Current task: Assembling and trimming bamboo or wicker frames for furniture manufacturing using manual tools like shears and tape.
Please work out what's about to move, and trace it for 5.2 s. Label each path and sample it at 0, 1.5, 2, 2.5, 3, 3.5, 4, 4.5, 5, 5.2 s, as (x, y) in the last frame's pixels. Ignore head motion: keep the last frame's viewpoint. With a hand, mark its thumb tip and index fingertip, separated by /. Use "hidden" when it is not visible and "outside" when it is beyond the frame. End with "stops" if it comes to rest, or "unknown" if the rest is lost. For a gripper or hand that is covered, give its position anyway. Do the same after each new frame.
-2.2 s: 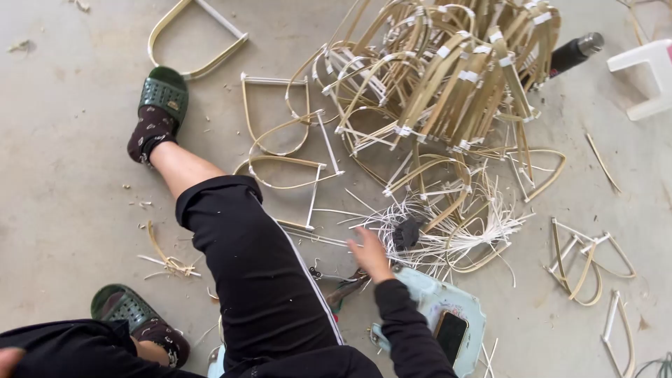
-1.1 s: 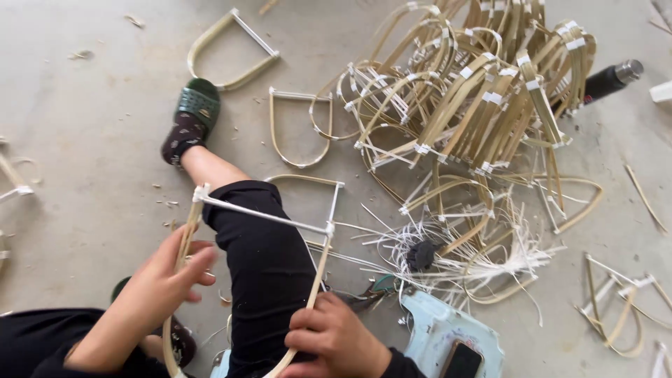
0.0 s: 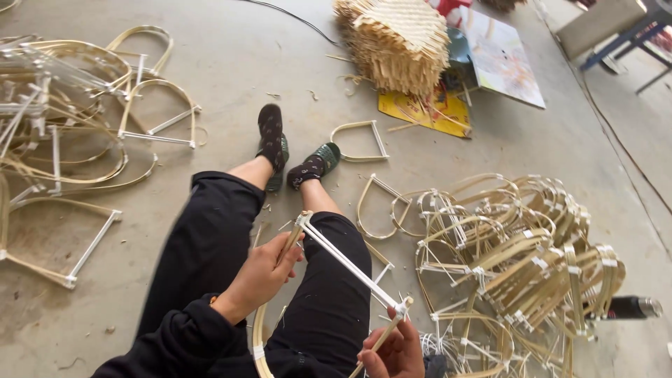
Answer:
U-shaped bamboo frame with white crossbar: (320, 315) (325, 310) (319, 304) (318, 304) (295, 288) (298, 305) (286, 347) (245, 293) (246, 291) (259, 296)
left hand: (298, 248)/(305, 239) (292, 254)/(303, 244) (287, 251)/(298, 242) (288, 251)/(296, 237) (258, 238)/(260, 214) (283, 301)/(288, 263) (307, 289)/(324, 276) (279, 290)/(285, 285) (279, 273)/(279, 286) (294, 282)/(296, 288)
right hand: (366, 350)/(393, 313) (362, 342)/(382, 301) (355, 336)/(377, 298) (355, 332)/(378, 297) (347, 315)/(358, 280) (342, 308)/(348, 282) (329, 331)/(331, 301) (405, 353)/(405, 344) outside/(364, 377) outside/(368, 364)

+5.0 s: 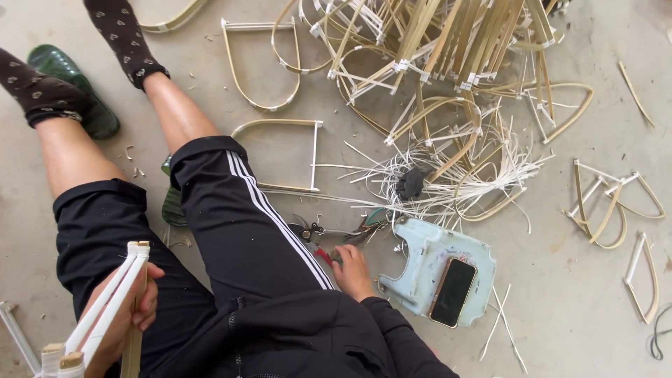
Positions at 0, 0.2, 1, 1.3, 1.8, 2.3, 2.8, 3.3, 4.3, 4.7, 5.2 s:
U-shaped bamboo frame with white crossbar: (110, 325) (125, 326) (203, 343) (205, 344) (199, 339) (125, 343) (219, 333) (236, 326) (236, 289) (230, 326) (211, 356)
red-handled pruning shears: (317, 244) (318, 249) (328, 230) (315, 247) (290, 273) (268, 269) (259, 293) (259, 297) (276, 246) (242, 298) (245, 270)
left hand: (143, 271)/(163, 274) (166, 266)/(183, 262) (153, 298)/(183, 282) (155, 314)/(174, 285) (141, 301)/(162, 284) (8, 266)/(28, 238) (161, 307)/(180, 295) (182, 302)/(199, 293) (200, 287)/(213, 286) (194, 302)/(210, 299) (171, 298)/(189, 287)
right hand: (333, 265)/(337, 246) (327, 258)/(336, 233) (332, 255)/(322, 241) (318, 303)/(306, 270) (298, 313)/(288, 283) (293, 310)/(274, 273) (298, 335)/(270, 279) (292, 336)/(268, 286) (298, 254)/(282, 240) (287, 317)/(260, 277) (274, 289)/(270, 274)

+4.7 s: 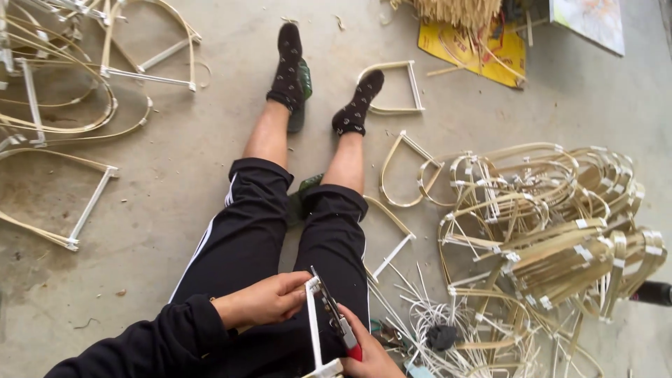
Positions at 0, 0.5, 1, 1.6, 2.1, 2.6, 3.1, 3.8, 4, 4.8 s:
U-shaped bamboo frame with white crossbar: (313, 331) (281, 341) (192, 228) (112, 127) stops
U-shaped bamboo frame with white crossbar: (382, 236) (382, 236) (382, 236) (421, 246) (358, 233) (320, 253) (314, 280) (392, 312) (361, 255) hidden
red-handled pruning shears: (336, 317) (352, 298) (383, 319) (376, 318) stops
left hand: (311, 293)/(319, 299) (302, 277)/(316, 279) (164, 224)/(164, 201) (246, 262)/(244, 235) (301, 223)/(307, 213) (267, 227)/(281, 212) (271, 219)/(277, 225) (355, 358)/(389, 300) (298, 265)/(312, 229) (257, 254)/(252, 219)
right hand: (342, 360)/(338, 310) (341, 328)/(341, 313) (368, 335)/(389, 323) (420, 278)/(419, 283) (413, 311)/(453, 295) (349, 314)/(360, 268) (333, 348)/(342, 305) (380, 305)/(373, 281) (402, 292)/(386, 267) (507, 258)/(537, 269)

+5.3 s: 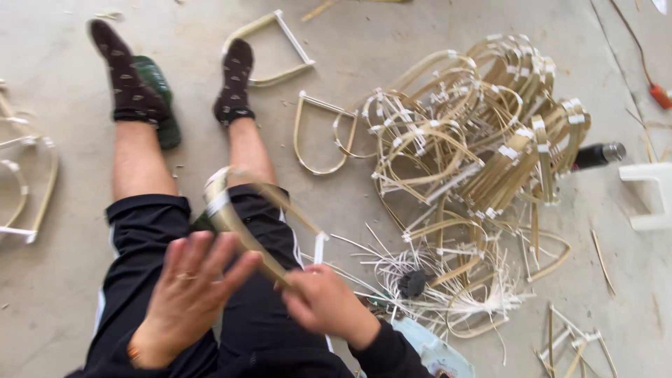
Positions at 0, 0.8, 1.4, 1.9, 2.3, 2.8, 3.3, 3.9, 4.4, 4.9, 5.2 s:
U-shaped bamboo frame with white crossbar: (268, 231) (190, 332) (194, 327) (154, 342) (179, 331) (121, 227) hidden hidden outside stops
U-shaped bamboo frame with white crossbar: (441, 246) (441, 246) (441, 246) (441, 246) (441, 246) (441, 246) (446, 241) (221, 291) (215, 293) (203, 329) (218, 312)
left hand: (226, 272)/(243, 242) (163, 267)/(147, 236) (149, 246)/(167, 233) (138, 239)/(156, 225) (118, 237)/(128, 210) (40, 250)/(60, 250) (36, 262)/(62, 261) (142, 196)/(217, 217) (148, 265)/(180, 276) (154, 271)/(114, 230) (157, 265)/(132, 223)
right hand: (290, 290)/(285, 281) (315, 289)/(303, 266) (306, 318)/(306, 295) (289, 344)/(287, 309) (324, 278)/(298, 293) (292, 238)/(296, 218) (393, 227)/(402, 229) (295, 319)/(294, 323) (320, 254)/(297, 236) (307, 272)/(294, 248) (319, 287)/(315, 258)

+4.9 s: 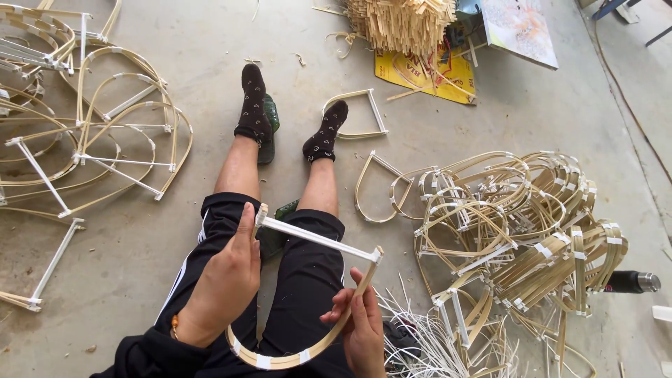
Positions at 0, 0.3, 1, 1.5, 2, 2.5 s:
U-shaped bamboo frame with white crossbar: (302, 292) (308, 287) (305, 280) (284, 281) hidden hidden
U-shaped bamboo frame with white crossbar: hidden hidden hidden (464, 308) (464, 308) (440, 285)
left hand: (260, 243)/(248, 202) (265, 238)/(259, 202) (233, 213)/(252, 206) (193, 214)/(213, 233) (152, 224)/(166, 230) (299, 271)/(301, 249)
right hand: (360, 296)/(352, 272) (365, 314)/(366, 288) (366, 347)/(359, 311) (346, 308)/(330, 301) (405, 277)/(421, 269) (413, 295)/(418, 293)

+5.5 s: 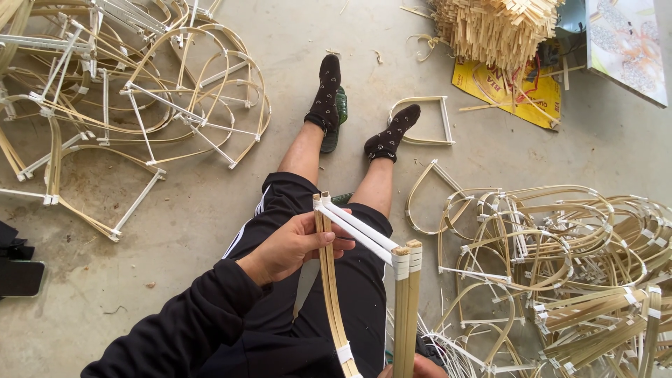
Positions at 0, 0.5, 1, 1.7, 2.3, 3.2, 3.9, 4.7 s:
U-shaped bamboo frame with white crossbar: (365, 299) (360, 298) (373, 299) (367, 272) (341, 293) (303, 324) (346, 350) (339, 349)
red-handled pruning shears: (376, 338) (376, 338) (376, 338) (376, 338) (376, 338) (413, 353) (419, 342) (421, 347)
left hand: (334, 233)/(348, 215) (332, 233)/(349, 215) (333, 231)/(345, 225) (327, 247)/(334, 235) unknown

